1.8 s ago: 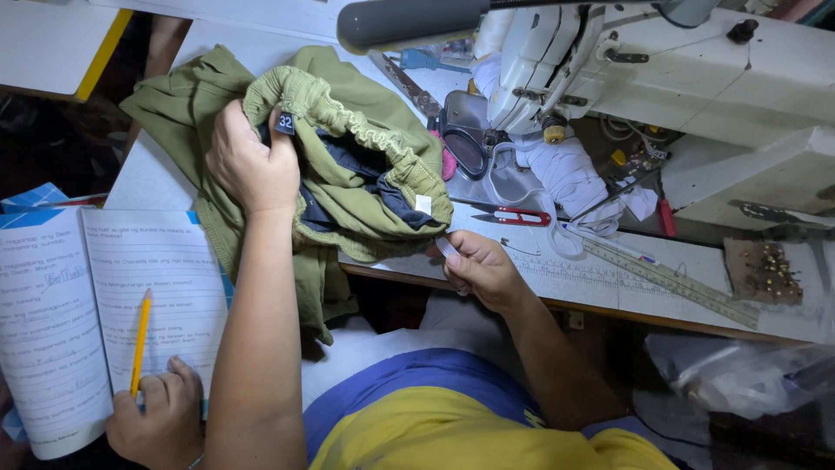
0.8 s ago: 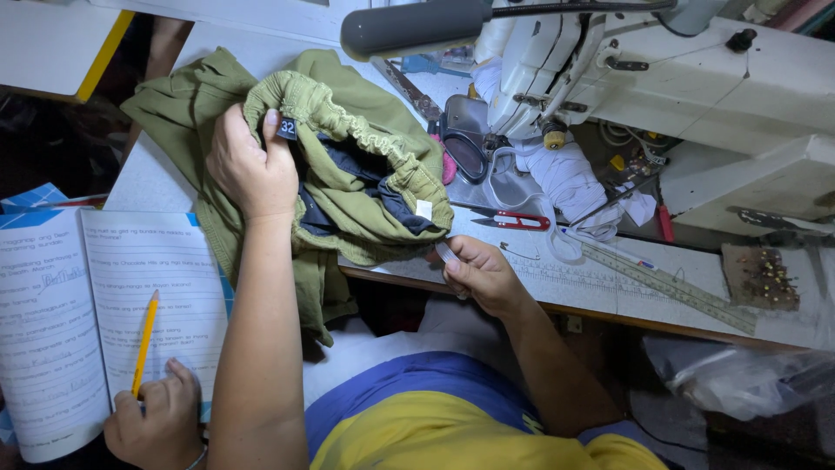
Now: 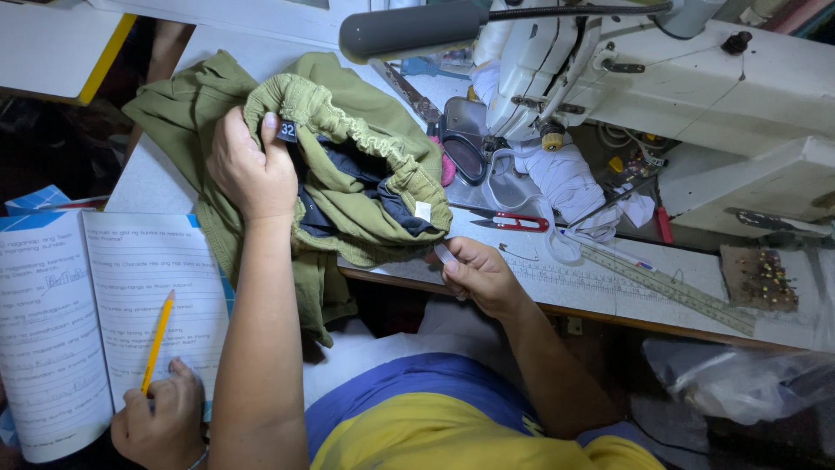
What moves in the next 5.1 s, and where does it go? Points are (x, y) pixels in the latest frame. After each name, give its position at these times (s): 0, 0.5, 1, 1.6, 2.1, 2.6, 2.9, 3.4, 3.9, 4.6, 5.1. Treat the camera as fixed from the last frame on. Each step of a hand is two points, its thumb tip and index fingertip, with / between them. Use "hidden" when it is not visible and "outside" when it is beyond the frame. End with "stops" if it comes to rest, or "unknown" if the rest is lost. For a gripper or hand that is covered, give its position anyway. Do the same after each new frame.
left hand: (269, 114)/(250, 109) (268, 114)/(249, 109) (266, 115)/(248, 107) (267, 115)/(248, 109) (266, 115)/(249, 109) (263, 117)/(248, 106) (262, 117)/(247, 107) (264, 117)/(247, 107) (291, 121)/(249, 106) (268, 121)/(241, 103) (348, 121)/(367, 108)

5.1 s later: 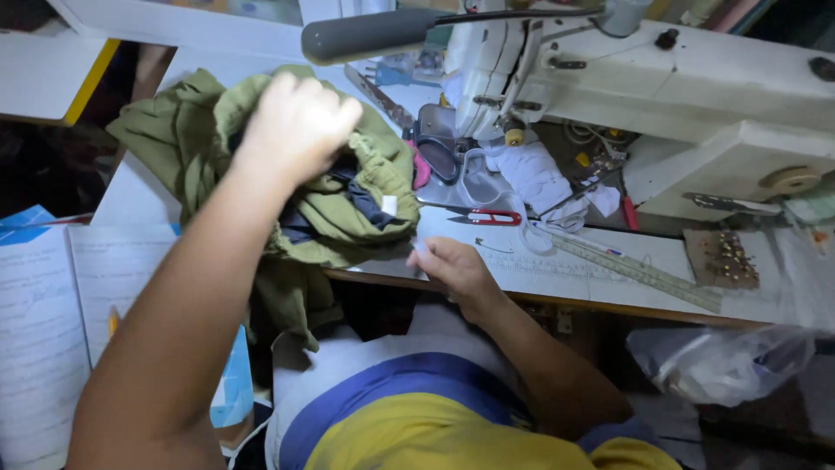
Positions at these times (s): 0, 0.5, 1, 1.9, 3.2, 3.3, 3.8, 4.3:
olive green pants: (307, 189) (263, 164) (339, 210) (301, 199) (294, 198) (295, 198) (302, 200) (313, 191)
white elastic strip: (419, 248) (450, 287) (534, 348) hidden (355, 238) (354, 263) (348, 276) (348, 276)
left hand: (320, 129)/(336, 116) (206, 67)/(211, 40) (381, 175)/(365, 134) (268, 210)/(281, 185) (261, 237)/(255, 214) (264, 238)/(263, 214) (315, 135)/(287, 122) (289, 141)/(286, 123)
right hand: (418, 251)/(410, 270) (509, 360)/(513, 372) (574, 390)/(560, 398) (345, 191)/(317, 159) (411, 289)/(415, 302) (400, 320)/(404, 316) (335, 177)/(356, 150) (358, 214)/(361, 176)

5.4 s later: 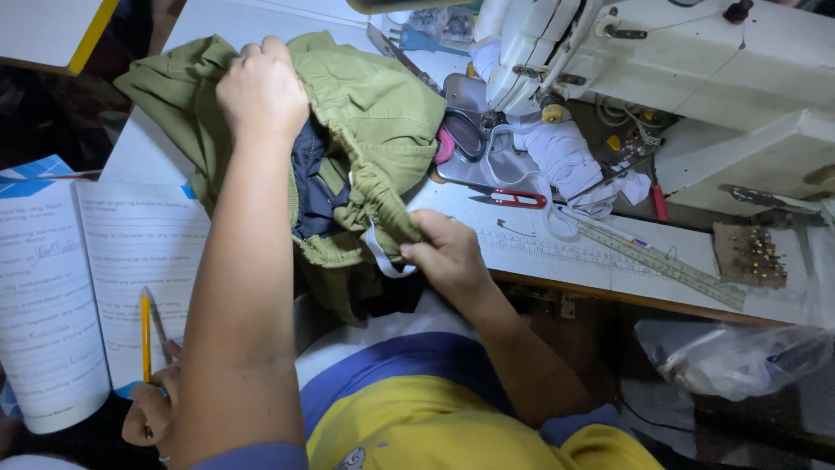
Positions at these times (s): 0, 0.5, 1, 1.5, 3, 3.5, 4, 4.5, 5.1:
olive green pants: (326, 150) (323, 148) (326, 149) (327, 152) (318, 169) (317, 166) (320, 168) (326, 157) (331, 156)
white elastic strip: (378, 253) (378, 253) (378, 253) (378, 253) (378, 253) (378, 253) (378, 253) (427, 272) (510, 293)
left hand: (282, 76)/(273, 61) (262, 75)/(264, 63) (275, 86)/(266, 67) (340, 187)/(291, 143) (328, 157)/(336, 162) (281, 226)/(287, 168) (272, 236)/(296, 183) (397, 168)/(399, 151) (350, 34)/(345, 53)
right hand: (406, 250)/(402, 240) (384, 258)/(366, 242) (391, 249)/(378, 221) (406, 230)/(428, 178) (377, 159)/(377, 94) (386, 100)/(372, 95) (399, 100)/(392, 74) (425, 258)/(428, 250) (538, 363)/(523, 367)

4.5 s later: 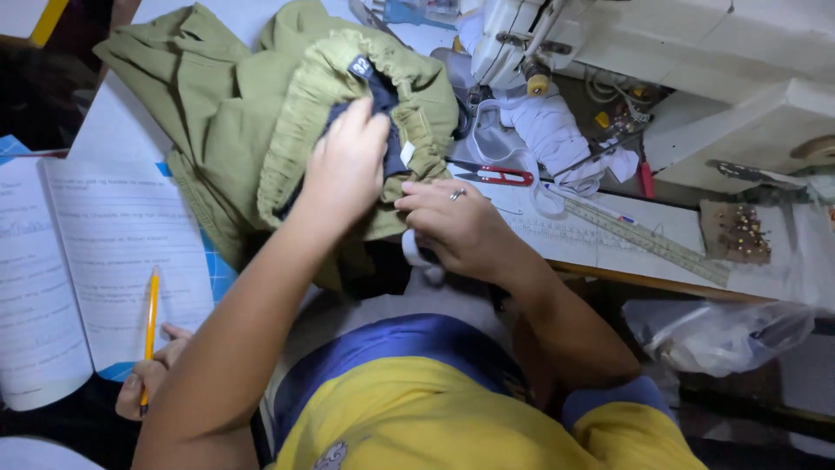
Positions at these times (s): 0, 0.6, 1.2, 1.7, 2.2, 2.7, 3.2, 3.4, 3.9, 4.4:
olive green pants: (307, 131) (314, 133) (303, 103) (318, 111) (333, 120) (319, 110) (314, 104) (320, 102) (303, 96) (304, 97)
white elastic strip: (412, 249) (505, 270) (539, 290) (590, 310) (656, 381) (452, 206) (467, 227) (465, 220) (445, 238) hidden
left hand: (382, 145)/(384, 127) (329, 1)/(326, 24) outside unknown
right hand: (409, 234)/(412, 227) (522, 337)/(507, 342) (643, 376)/(638, 369) (757, 435)/(770, 425) (663, 379)/(665, 352) (407, 219)/(427, 184) (444, 179)/(471, 196) (444, 166)/(479, 181) (420, 251)/(418, 209) (451, 242)/(445, 210)

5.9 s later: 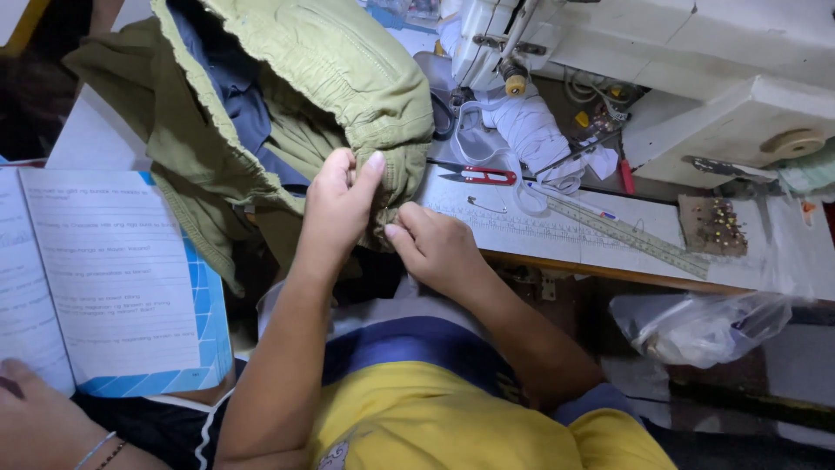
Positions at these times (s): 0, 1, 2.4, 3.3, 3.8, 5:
olive green pants: (280, 124) (269, 123) (279, 120) (299, 135) (294, 131) (290, 142)
white elastic strip: (410, 283) (387, 284) (392, 289) (420, 298) (421, 328) (473, 326)
olive drawstring: hidden hidden (394, 220) (407, 244) (414, 268) hidden
left hand: (383, 162)/(367, 178) (303, 61)/(296, 63) (346, 154)/(354, 155) (279, 12)/(290, 44) outside (458, 366)/(470, 310)
right hand: (392, 227)/(406, 236) (402, 228)/(407, 247) (405, 235)/(408, 259) (420, 268)/(438, 283) (429, 294)/(439, 306) (492, 322)/(485, 306)

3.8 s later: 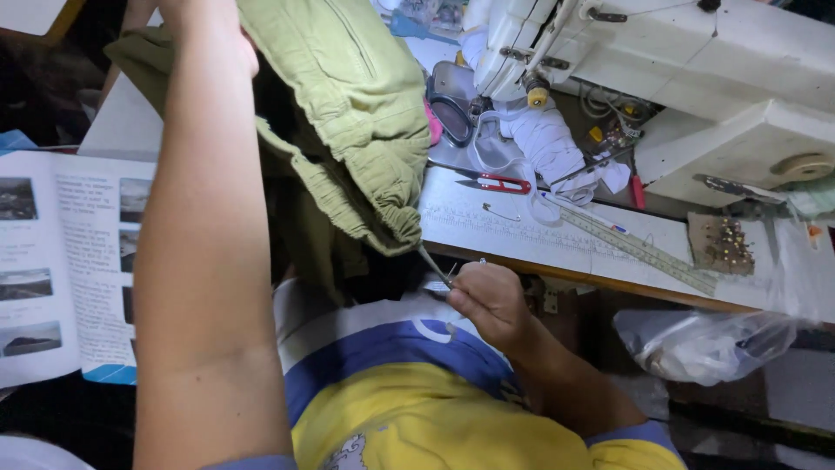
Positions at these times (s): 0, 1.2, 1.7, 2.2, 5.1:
olive green pants: (320, 131) (317, 140) (317, 140) (317, 140) (296, 128)
white elastic strip: (437, 326) (488, 328) (404, 335) (378, 346) (375, 350)
olive drawstring: (436, 266) hidden hidden hidden (457, 301)
left hand: outside (475, 365)/(487, 311) (311, 342)/(300, 358) (257, 395)/(260, 393) (184, 20)/(181, 14)
right hand: (450, 292)/(458, 306) (512, 323)/(505, 306) (500, 337)/(504, 334) (480, 330)/(482, 328) (542, 347)/(532, 327)

